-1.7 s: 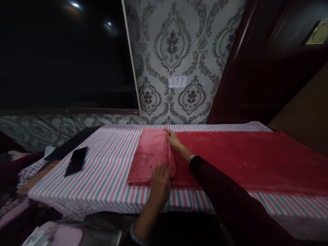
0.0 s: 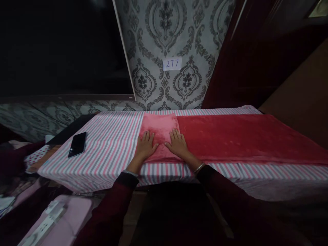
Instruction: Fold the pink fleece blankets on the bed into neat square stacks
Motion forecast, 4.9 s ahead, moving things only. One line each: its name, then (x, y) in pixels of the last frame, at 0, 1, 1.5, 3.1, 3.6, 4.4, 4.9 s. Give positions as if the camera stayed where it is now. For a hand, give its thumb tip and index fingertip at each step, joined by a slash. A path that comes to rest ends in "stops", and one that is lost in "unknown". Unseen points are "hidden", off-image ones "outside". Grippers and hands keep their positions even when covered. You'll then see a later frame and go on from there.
pink fleece blanket: (218, 138) (209, 139) (217, 137) (198, 132) (197, 130) (192, 131) (188, 136)
left hand: (157, 144)/(153, 134) (156, 124)/(152, 119) (157, 137)/(157, 129) (188, 132)/(189, 125) (188, 136)/(188, 130) (189, 137)/(189, 131) (195, 134)/(194, 130)
right hand: (165, 143)/(170, 133) (164, 124)/(169, 119) (162, 137)/(166, 128) unknown

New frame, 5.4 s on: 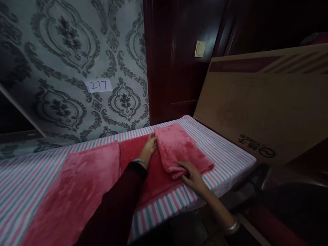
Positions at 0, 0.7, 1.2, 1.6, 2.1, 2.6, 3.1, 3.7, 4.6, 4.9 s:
pink fleece blanket: (133, 164) (137, 170) (137, 172) (141, 171) (136, 171) (129, 167) (132, 169) stops
left hand: (160, 136)/(155, 133) (151, 143)/(150, 137) unknown
right hand: (182, 176)/(175, 164) (178, 182)/(168, 176) (178, 179)/(169, 172) (168, 130)/(169, 124) (167, 137)/(167, 132) (174, 145)/(174, 138) (200, 160)/(195, 154) (204, 167)/(196, 160) (197, 169)/(190, 161) (200, 162)/(195, 159)

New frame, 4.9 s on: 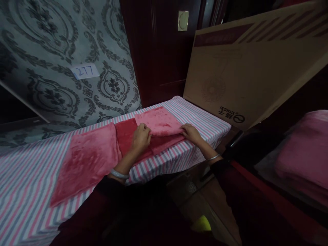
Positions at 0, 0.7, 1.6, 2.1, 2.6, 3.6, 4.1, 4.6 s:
pink fleece blanket: (126, 141) (127, 141) (128, 143) (128, 143) (128, 144) (128, 144) (132, 143) (133, 143)
left hand: (149, 135)/(151, 133) (150, 147)/(154, 145) (154, 148)/(157, 148) (155, 153)/(157, 151) (154, 153)/(154, 147) (145, 138)/(143, 134) (140, 119)/(140, 115) (141, 119)/(140, 116)
right hand: (182, 132)/(178, 131) (186, 133)/(182, 133) (181, 138)/(178, 135) (165, 144)/(161, 138) (159, 145)/(153, 143) (158, 152)/(151, 145) (159, 149)/(151, 147) (155, 145)/(153, 146)

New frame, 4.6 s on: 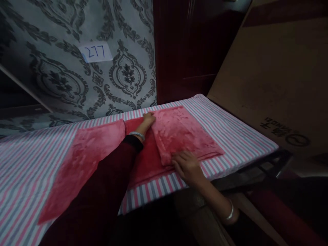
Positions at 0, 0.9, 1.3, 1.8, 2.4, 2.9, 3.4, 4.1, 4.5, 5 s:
left hand: (155, 117)/(154, 113) (155, 116)/(150, 110) (149, 114)/(149, 108) (158, 121)/(155, 113) (127, 127)/(131, 124) (118, 127)/(118, 125) (121, 118)/(123, 118) (132, 121)/(131, 118) (135, 126)/(133, 120) (108, 135)/(105, 128)
right hand: (173, 158)/(169, 158) (168, 167)/(158, 154) (166, 160)/(157, 152) (152, 166)/(148, 152) (144, 175)/(138, 164) (116, 188)/(114, 174) (125, 185)/(116, 180) (123, 180)/(119, 161) (129, 182)/(126, 163) (127, 180)/(126, 163)

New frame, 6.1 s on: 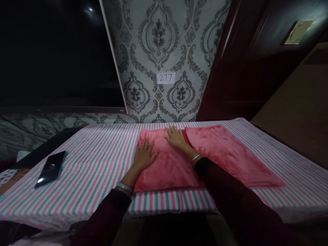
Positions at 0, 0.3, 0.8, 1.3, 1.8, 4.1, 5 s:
pink fleece blanket: (195, 155) (195, 155) (192, 155) (192, 155) (192, 155) (165, 155) (166, 152)
left hand: (157, 152)/(153, 143) (156, 153)/(153, 143) (153, 141)/(149, 135) (152, 139)/(149, 133) (152, 139)/(149, 133) (134, 141)/(149, 143) (142, 150)/(137, 144)
right hand: (165, 136)/(166, 129) (167, 138)/(171, 132) (167, 136)/(170, 131) (184, 138)/(186, 131) (191, 138)/(190, 133) (155, 138)/(152, 126) unknown

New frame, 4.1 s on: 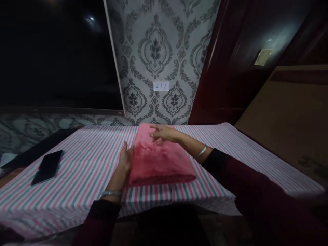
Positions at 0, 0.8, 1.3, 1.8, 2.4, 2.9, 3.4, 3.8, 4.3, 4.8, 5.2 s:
pink fleece blanket: (160, 154) (161, 152) (167, 154) (186, 163) (177, 147) (164, 157) stops
left hand: (132, 140)/(145, 142) (139, 149)/(134, 144) (152, 153)/(148, 147) (141, 152)/(140, 152) (142, 144)/(139, 139) (131, 165)/(129, 166) (130, 166)/(124, 174) (130, 169)/(125, 174) (132, 170)/(124, 176) (134, 167)/(129, 169) (127, 157)/(123, 154)

